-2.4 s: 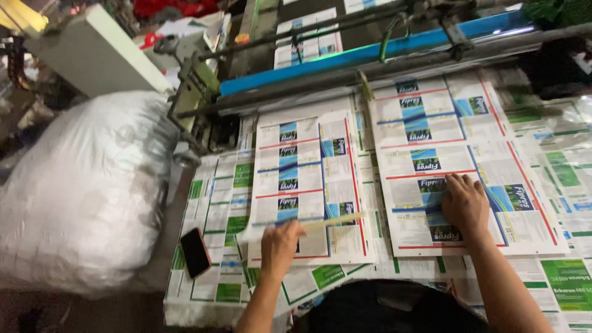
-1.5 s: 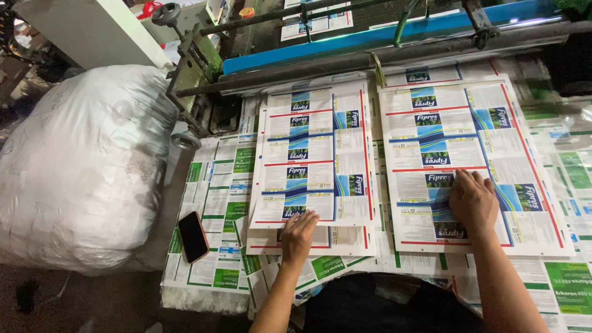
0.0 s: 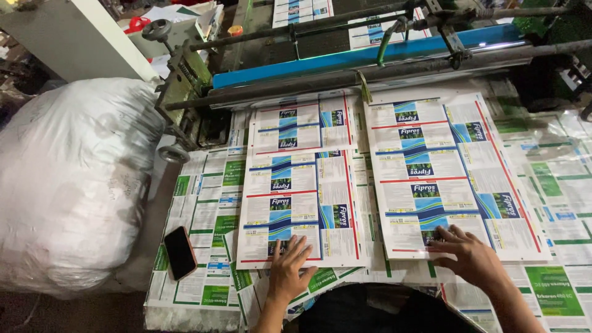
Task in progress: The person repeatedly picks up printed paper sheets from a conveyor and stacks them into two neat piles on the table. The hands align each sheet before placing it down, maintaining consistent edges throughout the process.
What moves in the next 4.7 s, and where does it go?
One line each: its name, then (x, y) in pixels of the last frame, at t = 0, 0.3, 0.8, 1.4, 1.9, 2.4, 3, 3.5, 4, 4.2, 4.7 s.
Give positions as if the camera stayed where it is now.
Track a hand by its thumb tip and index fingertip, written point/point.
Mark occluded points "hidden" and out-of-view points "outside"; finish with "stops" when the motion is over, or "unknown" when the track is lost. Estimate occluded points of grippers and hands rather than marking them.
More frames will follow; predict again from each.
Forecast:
printed Fipros sheet: (298, 208) (296, 200) (300, 191) (302, 192) (302, 193) (301, 192) (298, 185) (299, 169) (301, 148) (302, 142) (311, 44)
printed Fipros sheet: (449, 176) (443, 171) (446, 168) (461, 153) (462, 141) (396, 24) stops
left hand: (317, 266)/(310, 247) (312, 258)/(310, 250) (311, 255)/(309, 247) (312, 258)/(309, 248) (312, 259)/(308, 249) (308, 253)/(308, 252) (291, 238)/(297, 233) (300, 228)/(305, 224) (301, 201)/(308, 194) (297, 194)/(307, 186) (318, 255)/(310, 235)
right hand: (436, 260)/(427, 239) (447, 226)/(444, 225) (451, 247)/(430, 232) (437, 218)/(422, 206) (427, 199)/(416, 187) (428, 194)/(423, 175) (427, 190)/(426, 179) (429, 187)/(428, 178) (429, 189)/(428, 179) (429, 187)/(429, 179) (426, 239)/(424, 218)

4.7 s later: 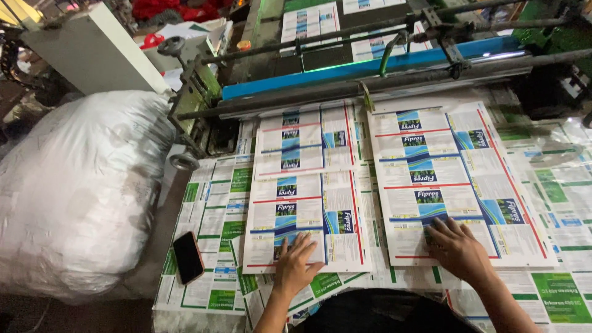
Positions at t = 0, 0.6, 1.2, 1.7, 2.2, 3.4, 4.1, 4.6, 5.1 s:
printed Fipros sheet: (305, 222) (304, 209) (307, 191) (314, 193) (313, 196) (309, 191) (308, 170) (307, 154) (323, 55)
printed Fipros sheet: (455, 183) (452, 184) (445, 175) (450, 156) (451, 143) (390, 41) stops
left hand: (324, 263)/(315, 243) (318, 263)/(318, 254) (319, 263)/(314, 261) (319, 265)/(314, 260) (319, 266)/(315, 262) (303, 236)/(306, 232) (310, 230)/(320, 228) (309, 204)/(320, 203) (318, 257)/(318, 246)
right hand: (432, 249)/(429, 227) (448, 241)/(441, 238) (458, 262)/(442, 247) (441, 229)/(432, 214) (435, 207)/(426, 194) (431, 204)/(425, 190) (432, 200)/(426, 191) (430, 199)/(427, 190) (438, 237)/(429, 215)

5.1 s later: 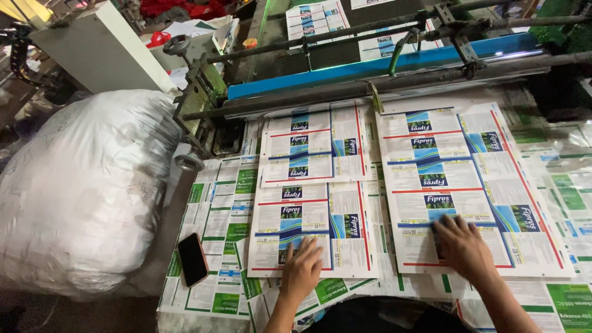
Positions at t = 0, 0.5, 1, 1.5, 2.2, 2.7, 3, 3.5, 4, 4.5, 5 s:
printed Fipros sheet: (310, 229) (310, 229) (313, 198) (316, 194) (315, 198) (315, 199) (315, 202) (311, 193) (314, 193) (312, 165) (313, 152)
printed Fipros sheet: (464, 187) (464, 191) (471, 187) (461, 175) (464, 158) (466, 152) (467, 141) (397, 42) stops
left hand: (322, 261)/(322, 249) (321, 279)/(316, 262) (315, 263)/(315, 259) (316, 265)/(316, 260) (315, 265)/(315, 261) (315, 265)/(315, 261) (314, 265)/(314, 262) (304, 242)/(302, 243) (311, 261)/(318, 255) (307, 225)/(318, 223) (310, 203)/(319, 197)
right hand: (445, 243)/(436, 219) (448, 276)/(440, 252) (474, 253)/(457, 242) (460, 257)/(444, 242) (454, 233)/(440, 218) (448, 217)/(433, 204) (448, 210)/(434, 189) (442, 207)/(441, 193) (443, 202)/(443, 193) stops

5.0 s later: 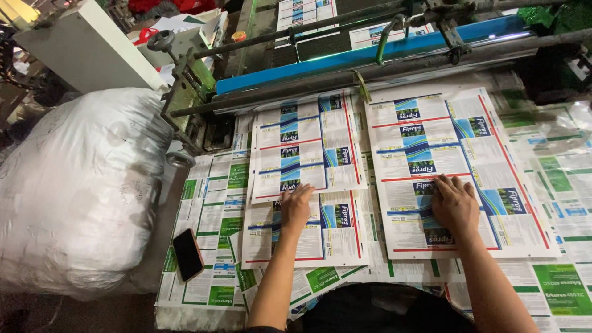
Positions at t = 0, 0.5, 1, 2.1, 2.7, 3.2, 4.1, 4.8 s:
printed Fipros sheet: (305, 143) (302, 42) stops
printed Fipros sheet: (303, 229) (303, 229) (303, 229) (281, 190) (285, 200) (292, 196) (314, 198) (298, 194)
printed Fipros sheet: (455, 173) (455, 173) (448, 175) (437, 166) (439, 148) (437, 138) (433, 102) (433, 102)
left hand: (304, 194)/(313, 188) (314, 243)/(312, 234) (320, 265)/(309, 244) (314, 258)/(309, 258) (311, 257)/(308, 259) (313, 257)/(310, 260) (300, 244)/(299, 242) (306, 242)/(312, 234)
right hand: (436, 189)/(436, 177) (432, 208)/(429, 193) (433, 259)/(427, 229) (440, 244)/(429, 231) (438, 219)/(425, 205) (430, 203)/(417, 189) (430, 194)/(420, 177) (428, 192)/(421, 177)

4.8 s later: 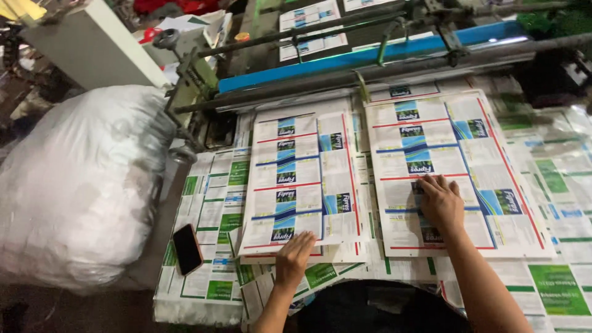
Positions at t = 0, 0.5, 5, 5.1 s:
printed Fipros sheet: (301, 182) (298, 165) hidden hidden
left hand: (305, 243)/(312, 235) (309, 212)/(314, 205) unknown
right hand: (427, 195)/(420, 180) (421, 199)/(418, 181) (438, 243)/(427, 220) (436, 257)/(433, 222)

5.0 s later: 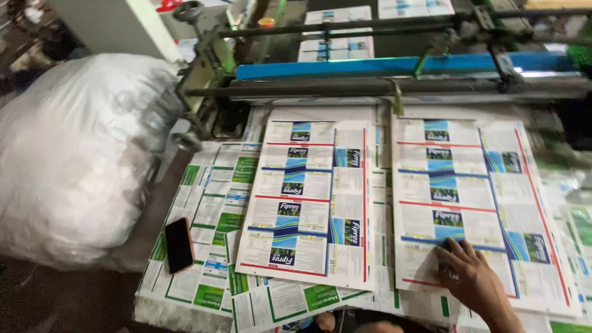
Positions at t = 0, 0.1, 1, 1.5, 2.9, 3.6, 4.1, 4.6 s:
printed Fipros sheet: (307, 199) (307, 199) (307, 202) (311, 199) (314, 188) (318, 166) (317, 165) (316, 158)
printed Fipros sheet: (476, 208) (476, 208) (482, 219) (479, 188) (445, 52) stops
right hand: (441, 281)/(434, 255) (437, 296)/(440, 258) (479, 298)/(468, 280) (458, 267)/(445, 248) (451, 231)/(456, 220) stops

